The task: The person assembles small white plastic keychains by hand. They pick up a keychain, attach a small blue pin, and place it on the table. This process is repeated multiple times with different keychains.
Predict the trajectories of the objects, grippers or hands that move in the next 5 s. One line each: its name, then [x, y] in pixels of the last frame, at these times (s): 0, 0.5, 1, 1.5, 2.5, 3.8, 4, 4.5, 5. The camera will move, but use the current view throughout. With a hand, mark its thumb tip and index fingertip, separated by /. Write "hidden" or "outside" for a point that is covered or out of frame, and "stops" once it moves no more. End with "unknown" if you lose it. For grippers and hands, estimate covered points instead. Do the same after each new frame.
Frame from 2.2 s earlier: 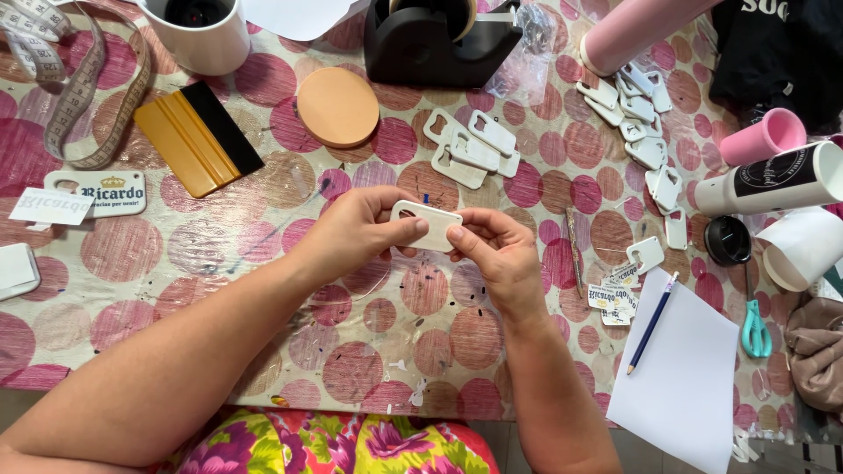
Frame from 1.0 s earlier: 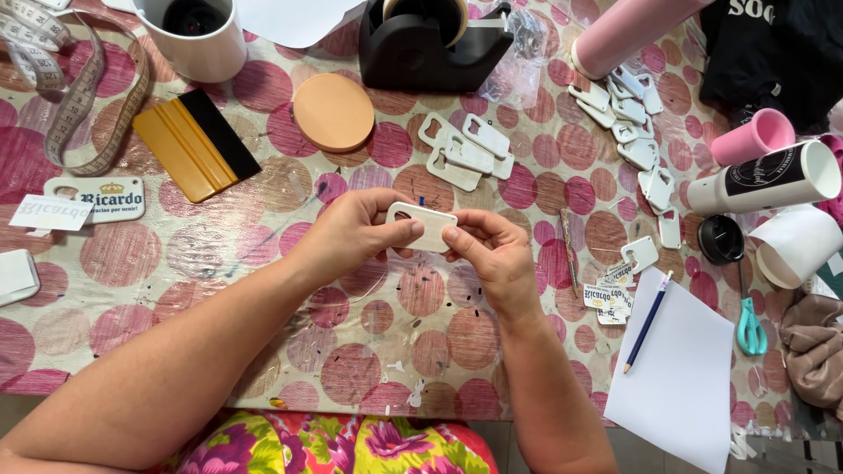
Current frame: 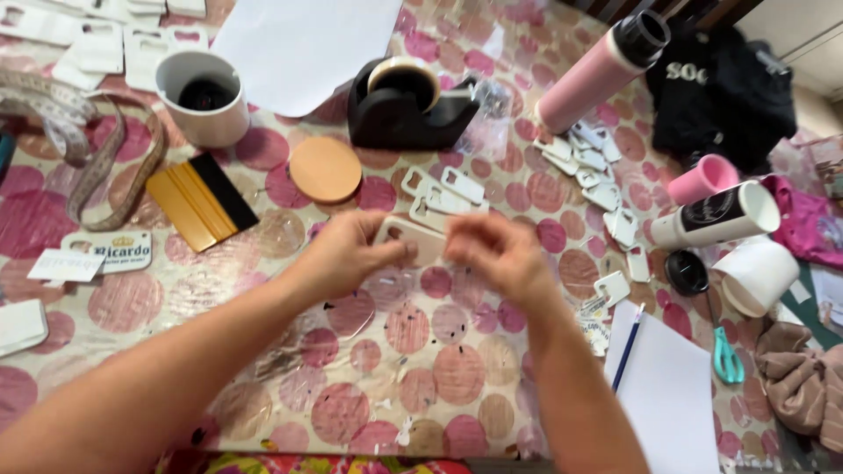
white bottle-opener keychain: [412, 242] [408, 124] [427, 132] [449, 141] [432, 227] [434, 256] [440, 266] [454, 217] [448, 204]
left hand: [411, 253]/[415, 245] [411, 119]/[409, 118] [442, 128]/[437, 126] [447, 146]/[441, 133] [434, 242]/[440, 232] [443, 268]/[437, 268] [447, 279]/[440, 276] [452, 281]/[440, 223] [443, 283]/[437, 238]
right hand: [446, 253]/[449, 228] [444, 93]/[447, 95] [475, 98]/[477, 96] [519, 123]/[543, 78] [444, 225]/[444, 238] [450, 291]/[448, 243] [455, 267]/[461, 271] [469, 224]/[469, 203] [551, 164]/[556, 137]

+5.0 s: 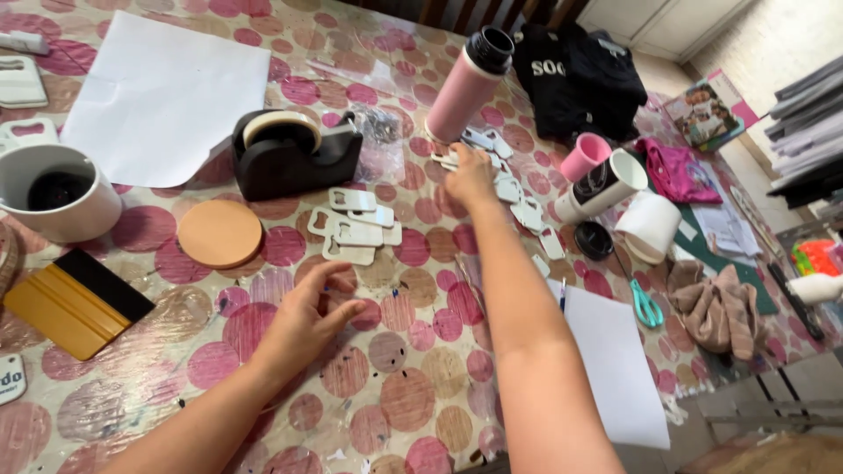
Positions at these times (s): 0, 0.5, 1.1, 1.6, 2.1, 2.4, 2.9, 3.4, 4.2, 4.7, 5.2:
white bottle-opener keychain: hidden [454, 165] [378, 353] [383, 316] [366, 311] [370, 298] [363, 289] [369, 295] [367, 297] [358, 291] [358, 290]
small printed paper label: hidden hidden hidden [514, 322] [513, 288] [433, 271] [375, 289] [374, 297] [371, 297] [365, 291] [366, 291]
left hand: [368, 311]/[352, 269] [364, 309]/[352, 271] [385, 347]/[392, 319] [395, 361]/[386, 322] [355, 301]/[350, 285] [354, 299]/[360, 275] [353, 299]/[359, 262] [357, 307]/[364, 270] [358, 305]/[362, 276] [351, 297]/[355, 266] [352, 297]/[353, 268]
right hand: [451, 171]/[449, 146] [467, 173]/[462, 167] [413, 333]/[397, 323] [515, 339]/[514, 320] [527, 295]/[523, 289] [437, 277]/[441, 262] [388, 289]/[395, 276] [387, 294]/[400, 273] [386, 299]/[402, 280] [387, 298]/[391, 277] [389, 297]/[392, 280]

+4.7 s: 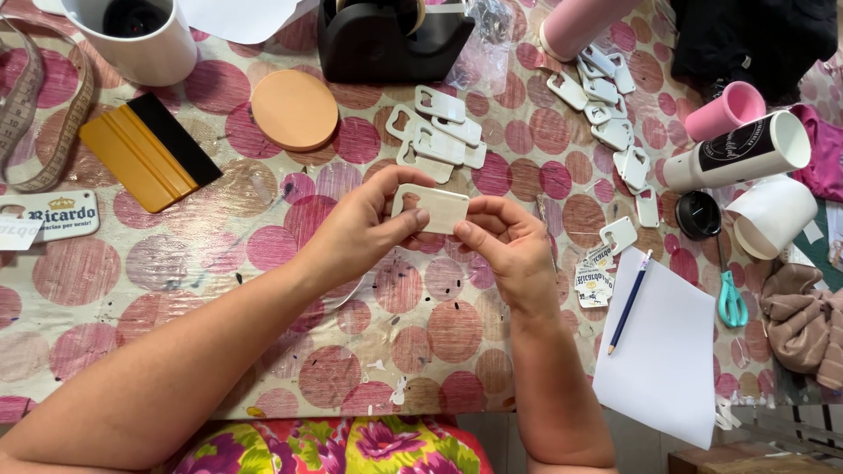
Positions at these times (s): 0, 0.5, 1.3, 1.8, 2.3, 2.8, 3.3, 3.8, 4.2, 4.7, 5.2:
white bottle-opener keychain: [431, 209] [431, 209] [433, 213] [433, 212] [434, 212] [433, 211] [390, 52] [419, 54] [444, 57] [426, 142] [445, 159]
left hand: [424, 215]/[434, 180] [425, 215]/[432, 182] [429, 219]/[439, 187] [428, 217]/[438, 186] [428, 218]/[439, 186] [436, 218]/[428, 219] [387, 45]/[389, 44] [428, 27]/[422, 36] [442, 64]/[430, 56] [430, 156]/[419, 156] [446, 168]/[455, 161]
right hand: [460, 225]/[469, 203] [462, 225]/[468, 206] [468, 221]/[467, 210] [468, 220]/[469, 211] [467, 219]/[468, 211] [464, 220]/[468, 210] outside [493, 15]/[496, 16] outside [458, 160]/[457, 152] [462, 154]/[457, 162]

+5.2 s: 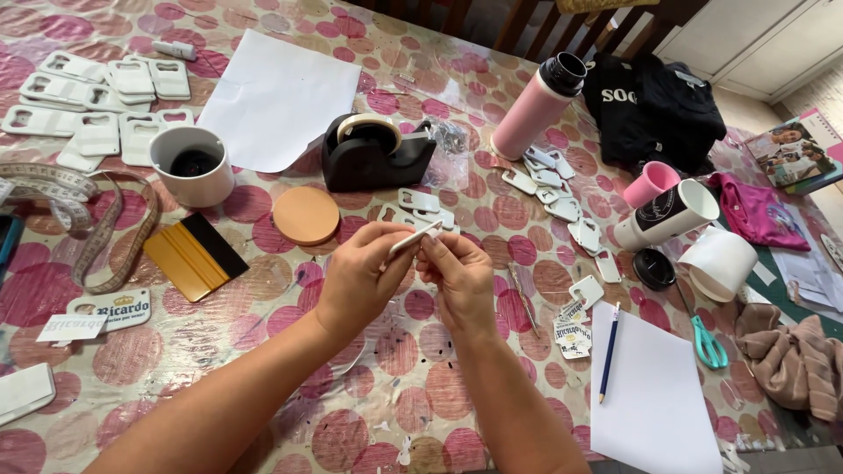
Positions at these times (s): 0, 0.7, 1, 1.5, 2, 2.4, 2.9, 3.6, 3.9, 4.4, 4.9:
white bottle-opener keychain: [414, 240] [404, 241] [408, 247] [422, 262] [425, 224] [415, 212] stops
white bottle-opener keychain: [520, 182] [520, 182] [520, 182] [520, 182] [520, 182] [518, 182] [515, 183] [447, 289] [426, 305] [409, 311] [411, 316]
left hand: [413, 245]/[419, 239] [411, 246]/[404, 256] [410, 250]/[396, 257] [420, 273]/[422, 271] [416, 291]/[403, 244] [412, 283]/[409, 250] [413, 282]/[412, 254] [437, 299]/[439, 271] [412, 309]/[413, 297] [403, 319]/[395, 311] [401, 327]/[392, 318]
right hand: [428, 236]/[425, 242] [419, 261]/[421, 254] [431, 260]/[427, 252] [433, 262]/[435, 258] [438, 217]/[432, 204] [494, 190]/[488, 179] [519, 191]/[517, 183] [447, 313]/[468, 281] [555, 310]/[556, 296] [561, 344]/[572, 331] [569, 352]/[573, 341]

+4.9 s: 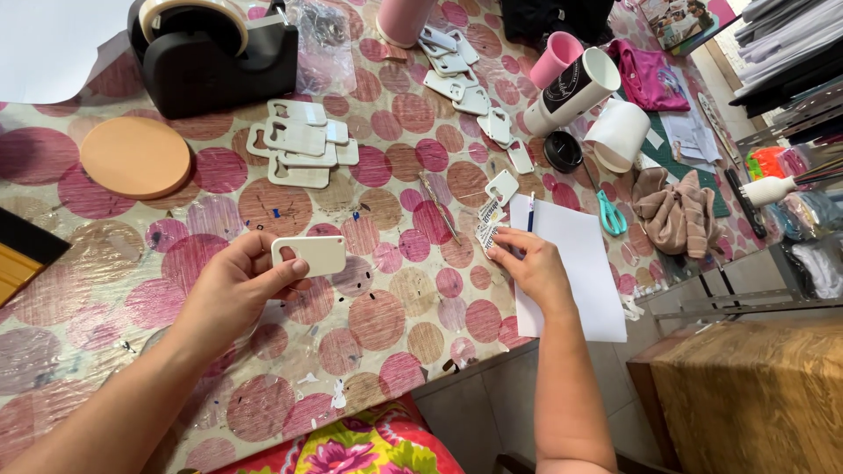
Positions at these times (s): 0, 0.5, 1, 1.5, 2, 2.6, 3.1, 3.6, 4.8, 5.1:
white bottle-opener keychain: [310, 255] [309, 258] [308, 260] [275, 254] [249, 234] [252, 238] [250, 238] stops
small printed paper label: [489, 236] [489, 236] [511, 230] [390, 206] [303, 233] [291, 240] [290, 240] stops
left hand: [300, 270]/[289, 262] [300, 273]/[289, 264] [304, 273]/[294, 251] [288, 260]/[286, 234] [273, 249]/[271, 213] [275, 253]/[275, 218] [277, 249]/[278, 219] [266, 245]/[266, 213] stops
right hand: [489, 251]/[492, 239] [484, 251]/[493, 239] [508, 235]/[506, 229] [401, 219]/[413, 161] [322, 230]/[332, 207] [308, 231]/[324, 200] [304, 232]/[322, 204] [323, 225]/[331, 199] [327, 222]/[337, 211] [320, 232]/[340, 210]

